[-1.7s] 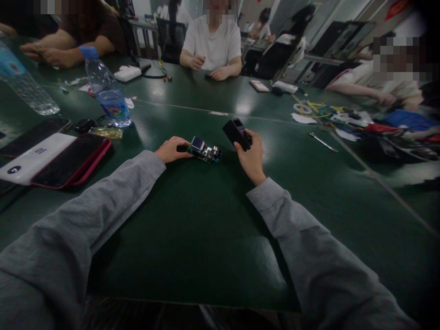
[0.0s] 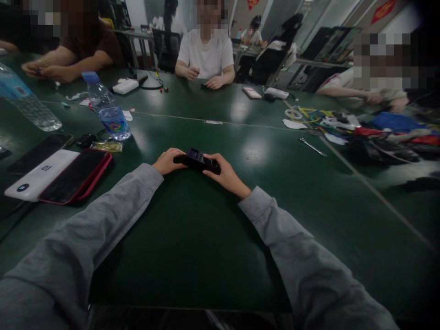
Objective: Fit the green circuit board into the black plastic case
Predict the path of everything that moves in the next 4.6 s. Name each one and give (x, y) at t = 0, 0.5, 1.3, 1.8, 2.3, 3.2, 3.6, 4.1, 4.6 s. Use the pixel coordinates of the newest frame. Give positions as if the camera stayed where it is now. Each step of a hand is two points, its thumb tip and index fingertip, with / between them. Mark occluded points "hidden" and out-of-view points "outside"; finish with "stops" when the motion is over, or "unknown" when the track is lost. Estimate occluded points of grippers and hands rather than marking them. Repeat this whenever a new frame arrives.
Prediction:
black plastic case: (201, 161) (201, 159) (200, 160) (201, 160) (202, 160) (201, 152) (200, 153) (210, 141) (223, 138)
left hand: (188, 167)/(187, 159) (187, 166)/(186, 157) (187, 167)/(186, 158) (187, 167)/(186, 158) (188, 167)/(186, 158) (186, 160)/(185, 153) stops
right hand: (205, 172)/(204, 157) (205, 170)/(204, 153) (205, 170)/(206, 150) (204, 170)/(205, 152) (205, 169)/(206, 151) (202, 161)/(204, 145) (202, 163)/(205, 146) (210, 151)/(216, 138) (221, 146)/(229, 135)

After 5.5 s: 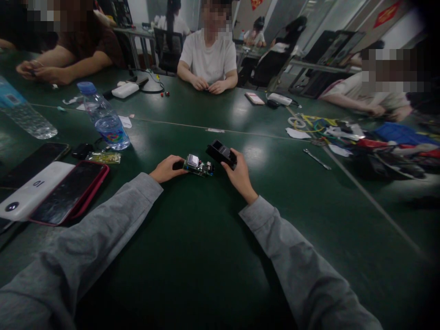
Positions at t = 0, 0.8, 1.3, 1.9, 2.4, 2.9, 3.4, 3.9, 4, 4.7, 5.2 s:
black plastic case: (221, 154) (220, 156) (233, 146) (204, 160) (199, 167) (200, 167) (201, 167) (203, 163) (205, 160) (217, 150) (211, 157)
right hand: (223, 162)/(230, 148) (224, 163)/(226, 148) (234, 158)/(244, 141) (212, 170)/(212, 151) (205, 177)/(203, 158) (205, 179)/(204, 158) (205, 177)/(204, 158) (209, 174)/(208, 155) (210, 172)/(212, 153) (222, 163)/(228, 146) (218, 168)/(216, 152)

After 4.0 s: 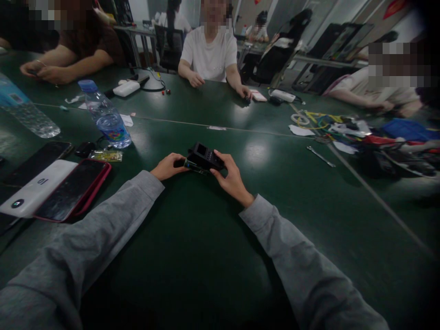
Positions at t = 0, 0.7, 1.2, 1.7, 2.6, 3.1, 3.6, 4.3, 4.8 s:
black plastic case: (206, 158) (219, 148) (213, 155) (213, 157) (237, 144) (215, 149) (212, 154) (202, 163) (201, 165)
right hand: (212, 170)/(213, 151) (224, 160)/(229, 144) (219, 166)/(218, 149) (219, 167)/(218, 150) (237, 155)/(249, 141) (222, 164)/(231, 145) (218, 164)/(221, 149) (209, 173)/(209, 160) (208, 175)/(208, 163)

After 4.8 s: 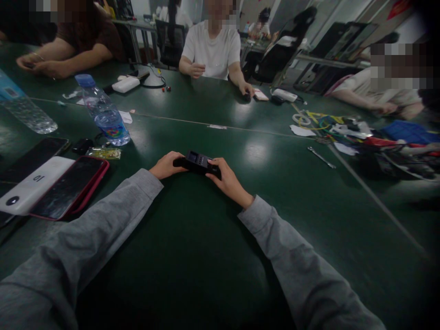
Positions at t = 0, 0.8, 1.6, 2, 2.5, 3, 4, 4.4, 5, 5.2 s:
black plastic case: (201, 164) (201, 164) (201, 164) (202, 165) (201, 162) (196, 165) (206, 162) (228, 150) (219, 156) (219, 157)
left hand: (188, 170)/(185, 162) (187, 170)/(186, 161) (187, 170)/(186, 162) (188, 166)/(189, 159) (192, 155)/(192, 149) (183, 149)/(205, 160) (175, 150)/(198, 152) (174, 149)/(196, 151) (169, 149)/(193, 150) (170, 149)/(193, 150)
right hand: (207, 175)/(207, 162) (207, 176)/(208, 162) (207, 175)/(207, 157) (203, 179)/(207, 160) (199, 176)/(208, 150) (192, 177)/(209, 149) (200, 174)/(217, 147) (224, 158)/(238, 141) (218, 164)/(225, 149) (218, 165)/(226, 149)

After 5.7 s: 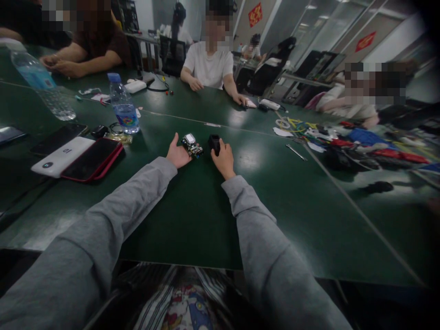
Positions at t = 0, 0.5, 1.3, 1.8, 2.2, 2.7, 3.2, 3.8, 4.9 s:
black plastic case: (214, 144) (220, 137) (203, 142) (198, 142) (195, 146) (194, 146) (195, 146) (194, 147) (201, 144)
left hand: (177, 133)/(195, 138) (179, 133)/(197, 137) (181, 133)/(201, 137) (180, 131)/(199, 138) (191, 133)/(198, 139) (196, 141)/(198, 141) (196, 142)/(199, 141) (194, 142)/(198, 140) (205, 151)/(202, 145)
right hand: (213, 150)/(220, 139) (220, 142)/(228, 132) (204, 146)/(208, 134) (199, 150)/(201, 136) (194, 154)/(195, 140) (193, 156)/(198, 139) (194, 156)/(198, 138) (196, 149)/(199, 143) (206, 145)/(210, 143)

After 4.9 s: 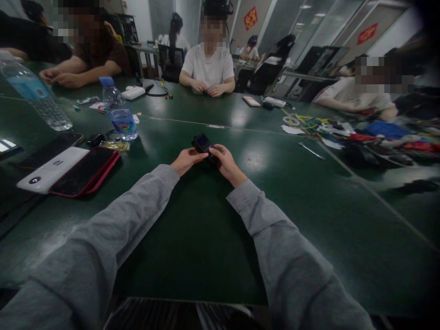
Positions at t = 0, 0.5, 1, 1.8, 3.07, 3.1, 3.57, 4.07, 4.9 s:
black plastic case: (204, 148) (206, 148) (198, 151) (200, 151) (223, 147) stops
left hand: (209, 155)/(205, 149) (204, 146)/(201, 146) (183, 139)/(199, 145) (185, 140)/(200, 144) (184, 138)/(201, 144) (184, 138)/(201, 144) (184, 138)/(200, 144) (185, 139)/(202, 144) (189, 164)/(195, 152)
right hand: (209, 149)/(214, 146) (211, 147)/(215, 147) (203, 151)/(204, 148) (200, 158)/(202, 144) (226, 147)/(232, 139) (227, 147)/(233, 139) (227, 146)/(230, 139) (199, 161)/(203, 144) (203, 163)/(199, 149)

